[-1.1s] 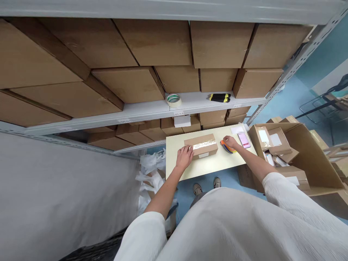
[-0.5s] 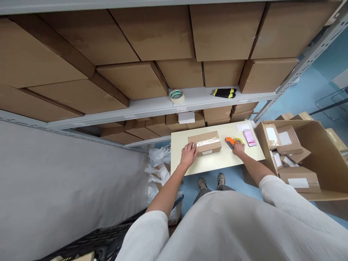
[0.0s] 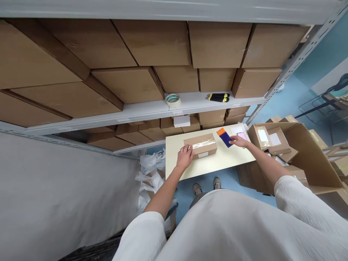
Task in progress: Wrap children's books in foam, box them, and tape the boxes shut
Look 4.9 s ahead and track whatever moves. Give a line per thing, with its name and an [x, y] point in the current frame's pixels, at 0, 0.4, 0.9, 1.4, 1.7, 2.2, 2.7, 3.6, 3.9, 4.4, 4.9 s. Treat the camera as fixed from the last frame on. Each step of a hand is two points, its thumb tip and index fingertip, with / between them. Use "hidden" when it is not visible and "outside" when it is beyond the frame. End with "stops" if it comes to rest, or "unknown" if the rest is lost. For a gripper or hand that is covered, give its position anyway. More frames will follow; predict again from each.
orange and blue tape dispenser: [225, 138] [206, 137] [203, 139] [204, 141] [205, 142] [205, 142] [203, 142] [207, 138] stops
left hand: [193, 153]/[193, 147] [193, 153]/[193, 147] [193, 154]/[193, 147] [190, 153]/[192, 147] [190, 143]/[190, 141] [196, 145]/[194, 140] unknown
right hand: [227, 143]/[227, 142] [213, 142]/[208, 140] [207, 147]/[206, 139] [212, 146]/[208, 140] [213, 146]/[209, 140] [212, 147]/[208, 140] [214, 148]/[207, 141] [218, 140]/[212, 135] [217, 140]/[213, 136] [215, 140]/[211, 136] [213, 141]/[211, 136]

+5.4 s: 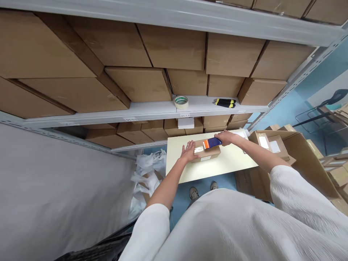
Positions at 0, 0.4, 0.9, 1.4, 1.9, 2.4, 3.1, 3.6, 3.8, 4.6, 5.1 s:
orange and blue tape dispenser: [212, 143] [230, 140] [231, 142] [222, 143] [222, 148] [231, 147] [229, 144] [203, 106] [198, 105] stops
right hand: [224, 145]/[217, 141] [241, 143]/[235, 139] [240, 144]/[235, 141] [228, 145]/[225, 142] [226, 150]/[223, 147] [232, 145]/[234, 147] [231, 149]/[231, 146] [207, 110]/[206, 105] [203, 107]/[202, 101] [207, 157]/[206, 147] [208, 156]/[208, 147]

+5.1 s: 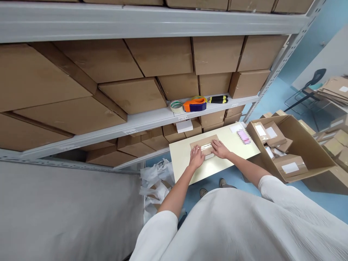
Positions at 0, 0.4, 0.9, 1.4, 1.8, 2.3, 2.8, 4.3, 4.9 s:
left hand: [203, 154]/[201, 147] [210, 149]/[212, 144] [230, 137]/[232, 134] [231, 137]/[232, 135] [230, 139]/[231, 137] [232, 131]/[231, 130] [234, 126]/[231, 124] [233, 126]/[232, 125] [226, 129]/[224, 126]
right hand: [211, 151]/[210, 144] [228, 144]/[227, 142] [238, 132]/[238, 131] [232, 129]/[232, 128] [231, 129]/[232, 128] [235, 124]/[234, 125] [236, 123]/[236, 124] [240, 120]/[239, 122] [247, 119]/[244, 119]

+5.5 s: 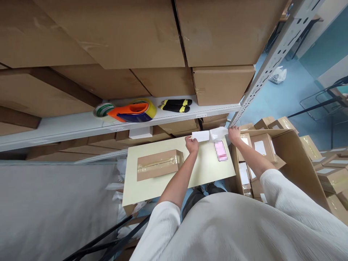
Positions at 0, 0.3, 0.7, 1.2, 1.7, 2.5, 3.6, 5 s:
small taped cardboard box: [160, 165] [160, 165] [160, 165] [160, 165] [160, 165] [160, 165] [156, 171] [148, 177]
white shipping label: [201, 136] [193, 140] [184, 144] [132, 180] [78, 215] [111, 199] [118, 195] [114, 200]
left hand: [194, 140]/[191, 136] [192, 140]/[188, 136] [185, 142]/[179, 138] [156, 157]/[146, 150] [140, 167]/[135, 162] [146, 171]/[144, 168] [155, 177]/[157, 163] [148, 176]/[146, 164]
right hand: [228, 134]/[228, 131] [228, 134]/[227, 130] [200, 146]/[200, 139] [178, 149]/[179, 148] [159, 162]/[164, 158] [170, 163]/[168, 157] [154, 178]/[159, 163] [167, 173]/[177, 159]

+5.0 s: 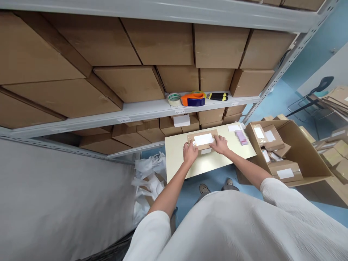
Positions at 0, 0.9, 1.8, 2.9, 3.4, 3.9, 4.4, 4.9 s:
small taped cardboard box: [203, 141] [255, 139] [279, 153] stops
white shipping label: [203, 139] [254, 136] [282, 146] [277, 148] stops
left hand: [196, 148]/[192, 140] [248, 140]/[245, 133] [270, 152]/[271, 146] [179, 227]/[175, 215] outside outside outside outside
right hand: [210, 144]/[214, 135] [268, 141]/[268, 137] [285, 151]/[281, 148] [188, 208]/[182, 208] outside outside outside outside

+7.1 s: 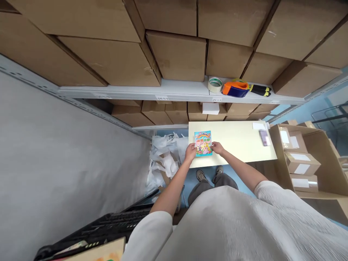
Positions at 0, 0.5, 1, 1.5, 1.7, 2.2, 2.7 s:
colorful blue children's book: [203, 144] [203, 142] [204, 139] [204, 136] [203, 135] [202, 141] [202, 141]
left hand: [197, 148]/[196, 143] [203, 140]/[204, 141] [200, 136]/[200, 138] [205, 136]/[205, 138] [203, 137]/[202, 138] [200, 142]/[199, 141] [200, 158]/[202, 150]
right hand: [209, 147]/[209, 146] [208, 145]/[207, 145] [212, 141]/[211, 141] [207, 140]/[207, 140] [204, 144]/[202, 143] [211, 147]/[210, 145] [210, 153]/[208, 148]

